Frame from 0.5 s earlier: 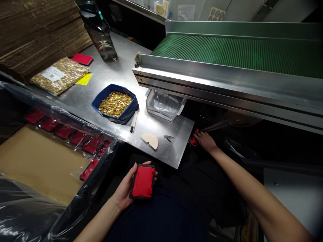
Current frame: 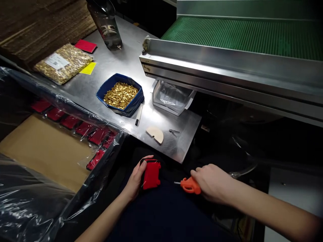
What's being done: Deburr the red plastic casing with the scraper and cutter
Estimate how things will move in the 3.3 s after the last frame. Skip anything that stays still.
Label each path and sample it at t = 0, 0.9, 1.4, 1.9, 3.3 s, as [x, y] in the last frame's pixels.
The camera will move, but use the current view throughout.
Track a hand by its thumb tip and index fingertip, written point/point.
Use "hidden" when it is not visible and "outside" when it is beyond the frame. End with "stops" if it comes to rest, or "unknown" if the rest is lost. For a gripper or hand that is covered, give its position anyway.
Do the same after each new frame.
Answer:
red and black plastic casing: [151, 175] [155, 186] [168, 189] [157, 155] [178, 151]
orange air blow gun: [191, 186] [197, 172] [190, 175] [216, 157] [199, 133]
left hand: [148, 160]/[154, 157] [154, 207]/[159, 159] [164, 205]/[177, 162] [155, 143]/[159, 142] [176, 162]/[179, 142]
right hand: [203, 185]/[199, 181] [200, 186]/[216, 185] [197, 180]/[209, 180] [218, 154]/[209, 146] [205, 133]/[207, 130]

